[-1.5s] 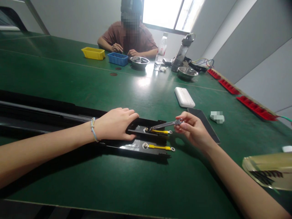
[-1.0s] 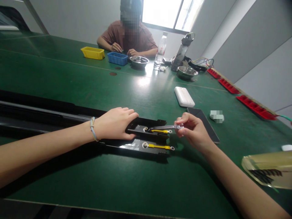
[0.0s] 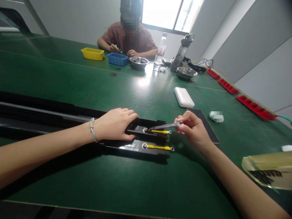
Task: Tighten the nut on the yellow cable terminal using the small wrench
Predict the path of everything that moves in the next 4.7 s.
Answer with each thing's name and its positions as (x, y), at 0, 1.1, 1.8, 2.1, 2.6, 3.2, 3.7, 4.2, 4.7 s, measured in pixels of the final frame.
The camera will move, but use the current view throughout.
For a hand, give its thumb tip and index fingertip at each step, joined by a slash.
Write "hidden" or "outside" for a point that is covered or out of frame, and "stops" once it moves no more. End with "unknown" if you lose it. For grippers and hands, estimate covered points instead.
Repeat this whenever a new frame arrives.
small silver wrench: (166, 126) (163, 121) (166, 132) (166, 127) (163, 122) (166, 130) (166, 124) (164, 122) (164, 133)
right hand: (177, 127)/(180, 124) (175, 117)/(175, 116) (171, 139)/(181, 134) (174, 129)/(181, 127) (176, 118)/(176, 117) (172, 136)/(181, 132) (177, 122)/(178, 121) (176, 119)/(174, 117) (170, 142)/(179, 137)

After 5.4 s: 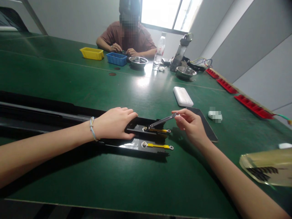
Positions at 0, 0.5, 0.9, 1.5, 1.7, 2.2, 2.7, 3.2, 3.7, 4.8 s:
small silver wrench: (163, 120) (165, 127) (164, 129) (164, 122) (165, 124) (164, 129) (162, 121) (165, 125) (165, 128) (163, 121)
right hand: (174, 116)/(173, 115) (173, 131)/(179, 127) (172, 136)/(180, 130) (174, 119)/(176, 118) (173, 126)/(179, 124) (170, 135)/(178, 131) (173, 116)/(172, 114) (174, 128)/(180, 125) (171, 133)/(178, 129) (175, 118)/(173, 113)

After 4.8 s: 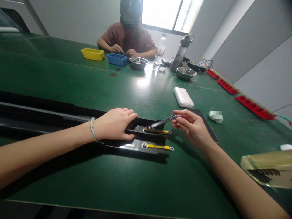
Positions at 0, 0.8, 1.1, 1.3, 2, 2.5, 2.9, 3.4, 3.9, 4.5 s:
small silver wrench: (163, 122) (165, 130) (165, 124) (164, 122) (165, 130) (166, 126) (164, 122) (165, 127) (166, 126) (164, 122)
right hand: (176, 119)/(174, 114) (171, 134)/(180, 131) (174, 123)/(179, 121) (175, 120)/(177, 118) (171, 133)/(181, 130) (172, 128)/(181, 125) (176, 118)/(176, 117) (172, 129)/(181, 127) (172, 128)/(181, 126) (175, 119)/(177, 119)

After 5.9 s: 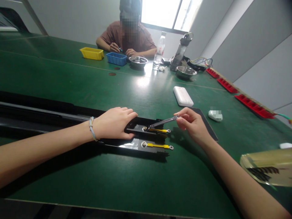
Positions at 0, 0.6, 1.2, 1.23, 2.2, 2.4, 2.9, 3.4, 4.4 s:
small silver wrench: (163, 122) (163, 132) (162, 121) (162, 121) (165, 128) (165, 123) (163, 121) (165, 130) (162, 120)
right hand: (174, 119)/(176, 118) (167, 139)/(177, 135) (173, 117)/(172, 115) (173, 117)/(172, 115) (171, 133)/(180, 130) (174, 123)/(177, 122) (174, 118)/(173, 117) (171, 136)/(180, 132) (173, 114)/(171, 113)

